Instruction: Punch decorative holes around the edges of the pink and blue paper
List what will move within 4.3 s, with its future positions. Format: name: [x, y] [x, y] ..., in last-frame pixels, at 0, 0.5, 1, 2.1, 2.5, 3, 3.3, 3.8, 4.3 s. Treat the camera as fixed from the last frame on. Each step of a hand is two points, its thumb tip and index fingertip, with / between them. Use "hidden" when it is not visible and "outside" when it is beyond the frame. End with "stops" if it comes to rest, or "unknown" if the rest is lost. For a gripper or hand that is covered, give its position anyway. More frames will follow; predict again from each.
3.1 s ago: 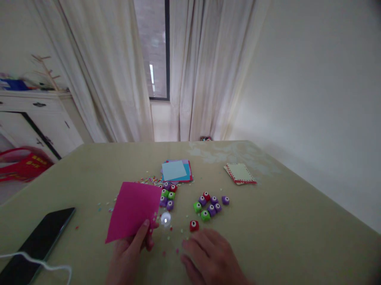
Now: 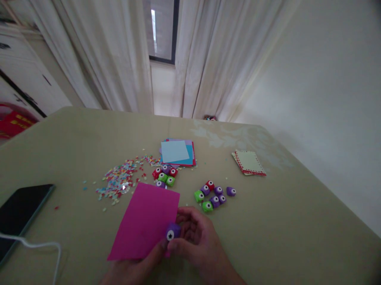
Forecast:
pink paper sheet: hidden [144, 221] [147, 224] [161, 209] [161, 212] [161, 212] [161, 212] [161, 212] [140, 198]
purple craft punch: [173, 233] [176, 229] [172, 237] [177, 230] [175, 232] [176, 232] [177, 233] [176, 233] [192, 204]
right hand: [168, 243]/[173, 216] [170, 239]/[170, 221] [168, 246]/[165, 226] [171, 235]/[169, 230] [170, 236]/[169, 240] [170, 234]/[169, 244] [170, 234]/[170, 244] [168, 239]/[168, 241] [189, 208]/[186, 198]

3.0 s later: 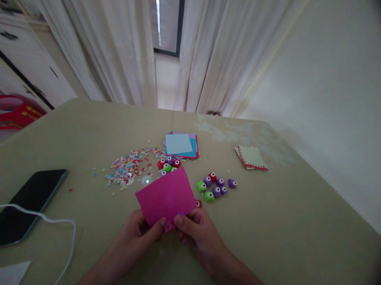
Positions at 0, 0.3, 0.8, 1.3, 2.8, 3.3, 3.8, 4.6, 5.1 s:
pink paper sheet: [166, 198] [166, 198] [165, 199] [147, 184] [147, 185] [155, 191] [160, 199] [162, 204] [161, 205]
purple craft punch: [180, 215] [181, 216] [180, 216] [196, 192] [201, 177] stops
green craft punch: [174, 169] [174, 169] [174, 169] hidden [179, 216] [183, 208] [183, 207] [182, 214] [182, 216]
left hand: [170, 219]/[164, 229] [171, 219]/[165, 228] [170, 218]/[166, 223] [157, 199]/[151, 216] [158, 201]/[157, 211] [163, 209]/[161, 217] [168, 213]/[167, 216] [171, 219]/[171, 225] [169, 220]/[168, 225]
right hand: [175, 217]/[173, 226] [174, 217]/[174, 227] [173, 221]/[172, 224] [192, 196]/[190, 187] [176, 226]/[176, 203] [176, 217]/[179, 201] [178, 212]/[183, 200] [178, 212]/[178, 219] [175, 218]/[175, 218]

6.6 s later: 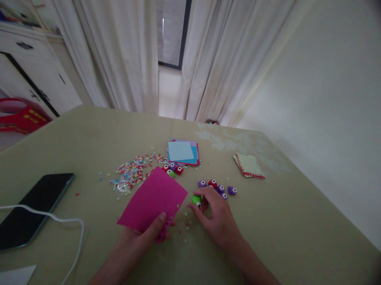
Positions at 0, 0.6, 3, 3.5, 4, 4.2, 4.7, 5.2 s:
pink paper sheet: [154, 203] [145, 196] hidden [146, 199] [147, 199] [147, 199] [148, 202] [146, 196]
red craft punch: [179, 170] [180, 179] [174, 187] [174, 189] [174, 189] [174, 189] [172, 192] [185, 182]
left hand: [167, 211]/[166, 220] [156, 205]/[159, 215] unknown
right hand: [190, 206]/[192, 199] [180, 182]/[176, 179] [167, 192]/[168, 187] [168, 190]/[170, 195] [167, 191]/[170, 197] [167, 192]/[170, 197] [166, 194]/[166, 197] [177, 186]/[183, 183]

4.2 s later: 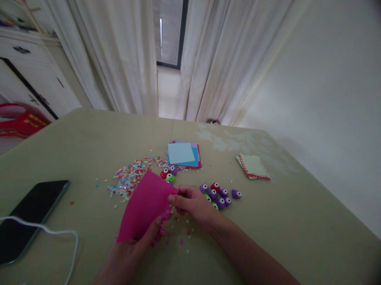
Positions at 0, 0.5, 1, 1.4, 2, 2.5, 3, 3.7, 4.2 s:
pink paper sheet: [146, 206] [147, 209] [145, 203] [141, 201] [138, 201] [138, 202] [137, 205] [150, 207] [160, 195]
red craft punch: [174, 196] [172, 199] [186, 187] [192, 188] hidden hidden hidden [190, 189] [190, 189]
left hand: [162, 216]/[162, 216] [163, 218]/[162, 221] [162, 213]/[159, 217] [160, 211]/[156, 222] [157, 214]/[153, 228] [159, 215]/[154, 229] [158, 216]/[154, 230] [153, 219]/[146, 209] [157, 228]/[158, 223]
right hand: [166, 199]/[170, 203] [165, 201]/[166, 204] [177, 192]/[184, 188] [185, 187]/[184, 186] [173, 202]/[174, 201] [171, 201]/[174, 202] [171, 205]/[175, 204] [163, 220]/[159, 220] [165, 226]/[163, 226]

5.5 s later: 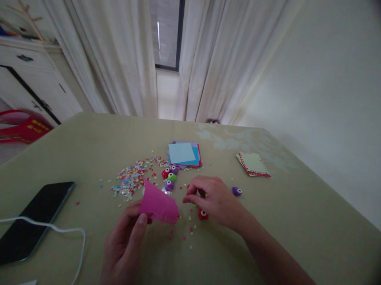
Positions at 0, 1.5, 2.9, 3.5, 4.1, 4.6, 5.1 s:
pink paper sheet: [158, 204] [139, 179] hidden [129, 191] [129, 192] [127, 195] [126, 195]
purple craft punch: [169, 185] [174, 191] [172, 184] [174, 184] [171, 189] [170, 194] [170, 196]
left hand: [144, 214]/[151, 215] [139, 196]/[136, 197] unknown
right hand: [183, 197]/[186, 200] [171, 195]/[169, 191] [166, 191]/[164, 172] [164, 196]/[173, 179] [162, 203]/[169, 181] [159, 211]/[164, 182] [159, 210]/[163, 184]

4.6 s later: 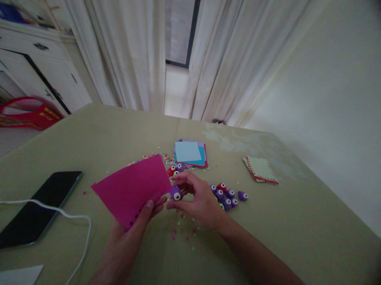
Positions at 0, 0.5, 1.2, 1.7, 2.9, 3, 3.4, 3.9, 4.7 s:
pink paper sheet: [133, 190] [133, 190] [137, 191] [141, 189] [139, 190] [140, 190] [142, 190] [141, 191] [144, 192]
left hand: [156, 199]/[156, 196] [155, 199]/[153, 196] [159, 201]/[157, 198] [157, 200]/[156, 197] [157, 199]/[156, 198] [159, 198]/[158, 197] [160, 200]/[159, 199] [160, 201]/[160, 201] [164, 203]/[163, 206]
right hand: [164, 209]/[171, 181] [165, 209]/[169, 182] [163, 209]/[169, 184] [164, 204]/[163, 191] [165, 198]/[163, 198] [167, 192]/[165, 197] [165, 195]/[166, 199] [164, 199]/[165, 197] [164, 202]/[168, 199]

